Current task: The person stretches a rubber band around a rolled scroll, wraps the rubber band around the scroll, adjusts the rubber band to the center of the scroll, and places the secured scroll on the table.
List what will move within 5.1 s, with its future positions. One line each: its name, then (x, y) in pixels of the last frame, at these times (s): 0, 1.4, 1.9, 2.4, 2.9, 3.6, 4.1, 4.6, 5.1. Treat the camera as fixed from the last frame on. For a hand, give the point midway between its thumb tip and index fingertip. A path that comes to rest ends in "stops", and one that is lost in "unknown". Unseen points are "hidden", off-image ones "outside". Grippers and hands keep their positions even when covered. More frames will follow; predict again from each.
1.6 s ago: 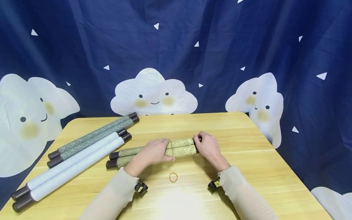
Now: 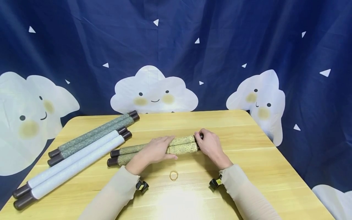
gold patterned scroll: (157, 150) (161, 148) (162, 148) (163, 147) (160, 147) (164, 146) stops
left hand: (175, 147) (172, 147) (170, 147) (168, 146) (171, 146) (167, 146) (164, 146) (155, 148) (159, 146)
right hand: (196, 134) (198, 133) (199, 133) (201, 132) (198, 133) (202, 131) stops

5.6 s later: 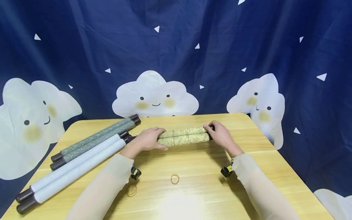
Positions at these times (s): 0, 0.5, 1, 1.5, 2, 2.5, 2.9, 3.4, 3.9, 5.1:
tan rubber band: (175, 179) (175, 179) (175, 179) (175, 179) (175, 179) (175, 179) (175, 179) (175, 179) (175, 179) (176, 167)
left hand: (166, 140) (168, 134) (169, 134) (169, 134) (168, 134) (165, 139) (168, 153) (172, 167) (173, 173) (174, 172)
right hand: (205, 126) (205, 122) (204, 123) (204, 124) (203, 124) (194, 129) (181, 145) (174, 167) (174, 175) (176, 163)

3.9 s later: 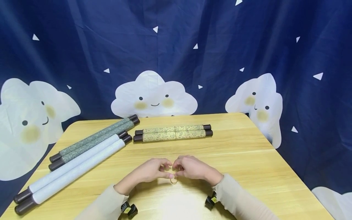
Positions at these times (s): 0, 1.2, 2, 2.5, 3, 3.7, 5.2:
tan rubber band: (173, 179) (175, 166) (176, 159) (174, 160) (176, 159) (179, 156) (181, 157)
left hand: (172, 172) (173, 172) (171, 163) (170, 160) (172, 165) stops
right hand: (173, 174) (175, 162) (178, 156) (175, 164) (177, 156) (182, 153) (188, 156)

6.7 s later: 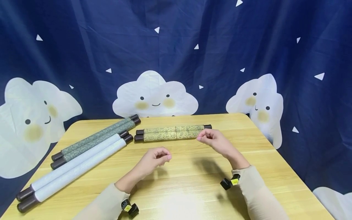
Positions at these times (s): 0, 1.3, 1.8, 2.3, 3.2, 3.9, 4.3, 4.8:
pale blue scroll: (80, 169) (80, 169) (80, 169) (80, 168) (81, 171) (82, 169) (89, 164) (109, 163)
left hand: (170, 159) (162, 150) (137, 145) (116, 144) (112, 148) (112, 148) (119, 148) (139, 149)
right hand: (197, 140) (189, 143) (191, 142) (192, 141) stops

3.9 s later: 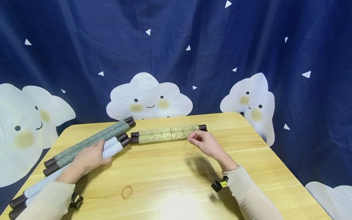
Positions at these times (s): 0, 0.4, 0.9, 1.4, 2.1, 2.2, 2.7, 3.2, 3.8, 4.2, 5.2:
pale blue scroll: (76, 174) (83, 169) (102, 167) (122, 166) (140, 167) (140, 167) (135, 165) (131, 164) (137, 169) (138, 168) (128, 161)
tan rubber band: (190, 147) (189, 147) (189, 146) (190, 143) (187, 144) (186, 143) (179, 140) (174, 143) (181, 150) (164, 147) (171, 138)
left hand: (107, 151) (114, 151) (134, 151) (154, 153) (172, 160) (172, 159) (166, 151) (163, 146) (170, 159) (171, 156) (160, 140)
right hand: (187, 141) (188, 141) (188, 140) (190, 137) (187, 137) (186, 138) (182, 143) (175, 153) (172, 140) (162, 145) (176, 155)

